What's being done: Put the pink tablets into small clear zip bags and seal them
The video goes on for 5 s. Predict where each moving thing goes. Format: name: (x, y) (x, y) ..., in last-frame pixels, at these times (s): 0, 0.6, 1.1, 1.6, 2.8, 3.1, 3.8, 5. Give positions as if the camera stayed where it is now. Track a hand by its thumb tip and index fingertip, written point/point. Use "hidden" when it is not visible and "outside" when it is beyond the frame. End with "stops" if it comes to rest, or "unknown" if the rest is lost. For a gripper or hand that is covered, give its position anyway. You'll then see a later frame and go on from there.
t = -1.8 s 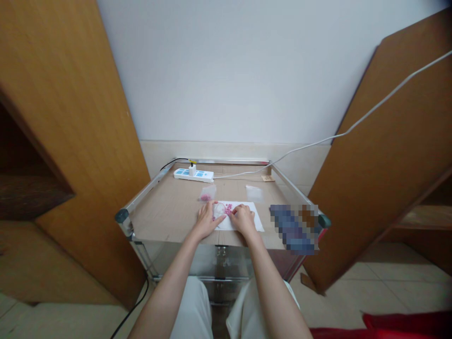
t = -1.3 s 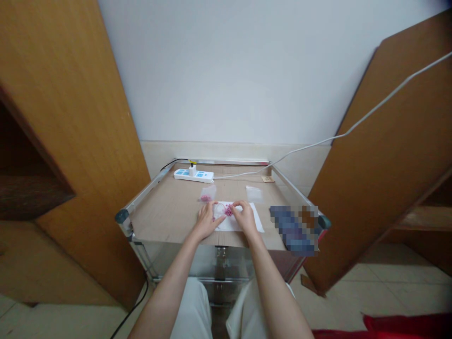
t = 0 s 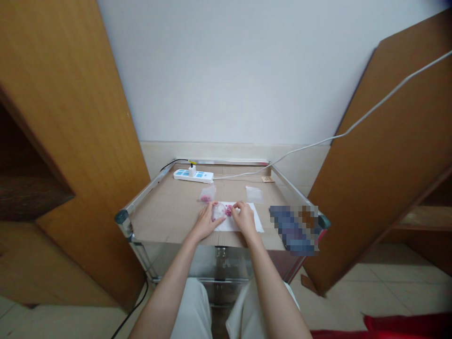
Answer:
right hand: (233, 208)/(232, 210) (233, 213)/(233, 214) (222, 209)/(221, 210) (233, 210)/(232, 210) (234, 211)/(232, 212) (235, 213)/(233, 212) (223, 210)/(221, 210) (232, 207)/(230, 207)

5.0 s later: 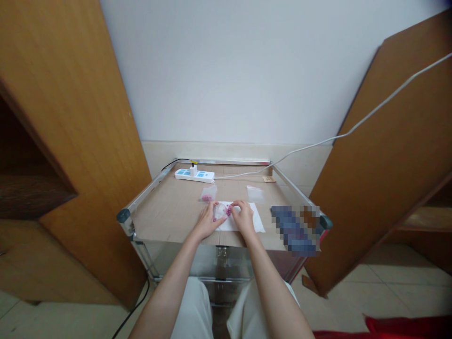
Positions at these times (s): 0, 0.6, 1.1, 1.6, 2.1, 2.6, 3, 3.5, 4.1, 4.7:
small clear zip bag: (220, 212) (219, 213) (219, 212) (212, 208) (218, 210) (219, 219) (218, 219) (219, 220) stops
left hand: (225, 218)/(219, 204) (224, 218)/(219, 204) (224, 218)/(219, 204) (220, 213)/(211, 200) (214, 206)/(211, 202) (216, 207)/(219, 210) (215, 207)/(218, 209) (216, 207)/(218, 210) (218, 211)/(218, 212) (217, 211)/(219, 212)
right hand: (233, 207)/(231, 207) (223, 209)/(222, 210) (223, 207)/(221, 213) (220, 211)/(218, 208) (228, 202)/(226, 201) (225, 206)/(224, 201) (225, 206)/(225, 210) (225, 206)/(225, 211) (221, 209)/(221, 213) (222, 210)/(220, 213)

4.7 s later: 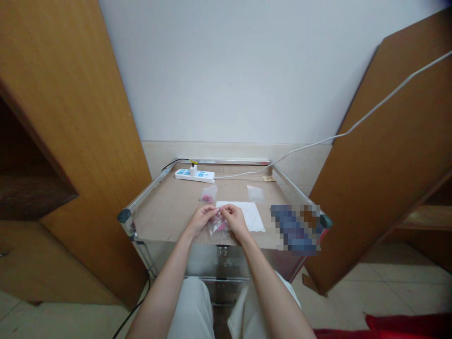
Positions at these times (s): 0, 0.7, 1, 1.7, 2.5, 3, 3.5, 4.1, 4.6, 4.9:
small clear zip bag: (219, 223) (219, 225) (221, 222) (221, 219) (220, 214) (223, 208) (226, 208) (211, 191) stops
left hand: (218, 211)/(219, 212) (218, 211)/(219, 214) (216, 210)/(218, 210) (215, 209)/(218, 211) (211, 204)/(215, 204) (207, 203)/(204, 197) (232, 219)/(219, 201) (214, 200)/(207, 188) (213, 188)/(206, 184) (214, 188)/(207, 186)
right hand: (222, 209)/(220, 212) (220, 209)/(220, 212) (223, 207)/(223, 211) (226, 205)/(225, 211) (229, 203)/(225, 206) (232, 201)/(229, 203) (236, 200)/(232, 205) (243, 200)/(239, 197) stops

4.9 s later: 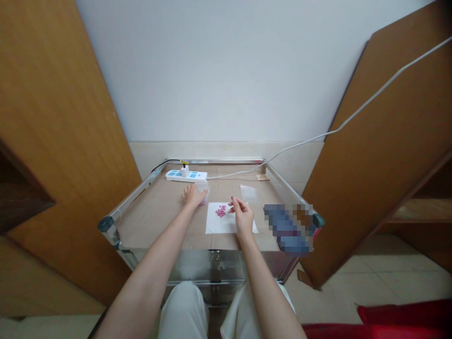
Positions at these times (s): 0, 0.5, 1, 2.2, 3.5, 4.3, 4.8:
left hand: (205, 190)/(197, 188) (210, 191)/(201, 190) (214, 188)/(214, 185) (191, 208)/(194, 208) (184, 207)/(187, 203) stops
right hand: (235, 200)/(231, 199) (234, 200)/(231, 199) (233, 202)/(230, 201) (229, 204)/(225, 205) (239, 192)/(246, 189) (240, 189)/(247, 187) (243, 188)/(248, 188)

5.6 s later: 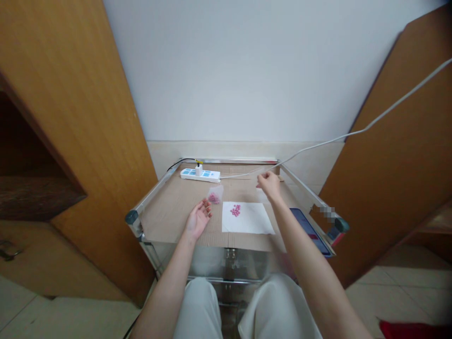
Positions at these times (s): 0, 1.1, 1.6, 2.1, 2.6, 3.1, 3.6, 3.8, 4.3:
small clear zip bag: (263, 190) (229, 203) (223, 207) (220, 206) (218, 209) stops
left hand: (203, 204)/(206, 200) (217, 212)/(217, 204) (217, 210)/(212, 198) (217, 209)/(217, 208) (219, 209)/(219, 211) (220, 210)/(219, 213) (221, 215)/(220, 216) stops
right hand: (260, 177)/(259, 178) (230, 207)/(232, 206) (235, 205)/(232, 207) (229, 210)/(224, 211) (223, 216)/(219, 213) (223, 215)/(221, 213) (224, 217)/(222, 218) stops

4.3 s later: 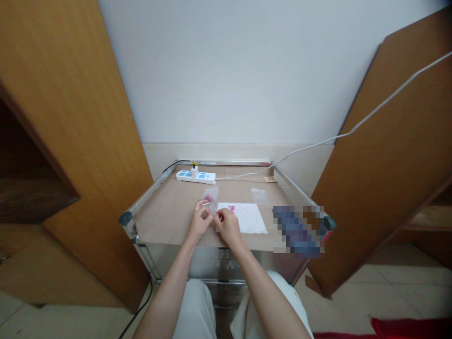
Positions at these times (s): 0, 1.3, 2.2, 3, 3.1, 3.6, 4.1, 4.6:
left hand: (212, 215)/(211, 217) (210, 212)/(211, 216) (218, 224)/(221, 208) (222, 221)/(220, 209) stops
right hand: (218, 216)/(217, 217) (221, 216)/(212, 210) (219, 215)/(218, 212) (226, 207)/(223, 211) (231, 205)/(227, 210) (233, 214)/(234, 214) (232, 215)/(232, 216) (226, 208)/(225, 209)

